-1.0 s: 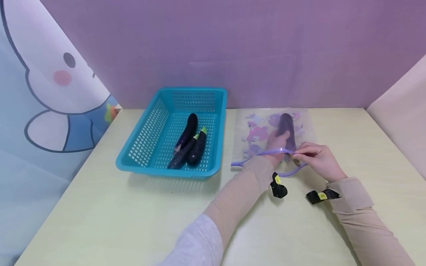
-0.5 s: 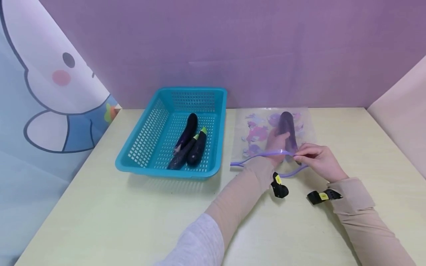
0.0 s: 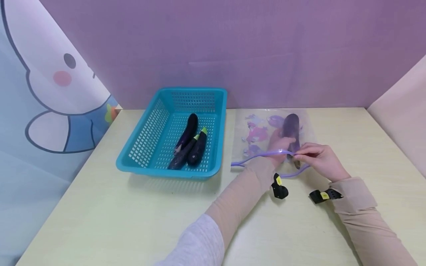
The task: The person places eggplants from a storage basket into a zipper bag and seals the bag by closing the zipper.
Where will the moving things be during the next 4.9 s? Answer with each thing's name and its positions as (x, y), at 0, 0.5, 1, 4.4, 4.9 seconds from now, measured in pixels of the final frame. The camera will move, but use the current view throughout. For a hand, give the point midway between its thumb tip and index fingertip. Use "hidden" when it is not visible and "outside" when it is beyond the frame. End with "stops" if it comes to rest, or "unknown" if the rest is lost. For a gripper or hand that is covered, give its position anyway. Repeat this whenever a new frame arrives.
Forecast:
left hand: (290, 133) (295, 141) (295, 146) (276, 167) (276, 172)

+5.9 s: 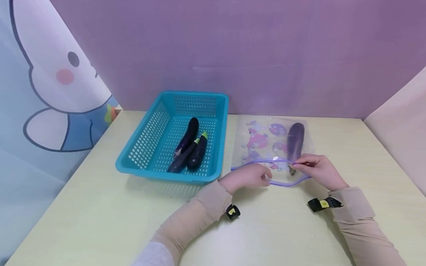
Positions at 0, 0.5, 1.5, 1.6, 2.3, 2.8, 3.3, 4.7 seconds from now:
left hand: (270, 182) (270, 181) (273, 174) (272, 173) (253, 145) (244, 140) (233, 127) (206, 115)

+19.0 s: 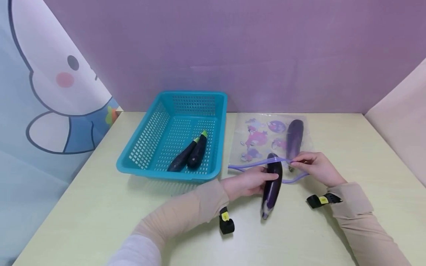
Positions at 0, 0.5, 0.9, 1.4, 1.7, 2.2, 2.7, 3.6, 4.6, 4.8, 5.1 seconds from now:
long dark eggplant with pale purple stem: (272, 184) (274, 181) (275, 180) (279, 177) (278, 175) (280, 168) (280, 162) (277, 152) (280, 145) stops
left hand: (277, 176) (278, 171) (279, 169) (282, 166) (283, 165) (283, 161) (284, 155) (276, 139) (282, 138) (281, 137) (279, 136)

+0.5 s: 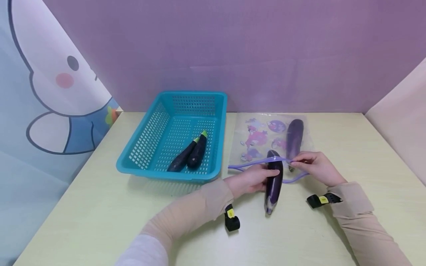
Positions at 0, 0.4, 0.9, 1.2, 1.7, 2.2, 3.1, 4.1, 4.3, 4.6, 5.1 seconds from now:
long dark eggplant with pale purple stem: (274, 181) (275, 180) (279, 176) (278, 175) (280, 168) (280, 162) (277, 151) (280, 145) stops
left hand: (278, 170) (279, 169) (282, 166) (283, 165) (283, 160) (284, 155) (276, 139) (282, 138) (281, 137) (279, 135) (278, 134)

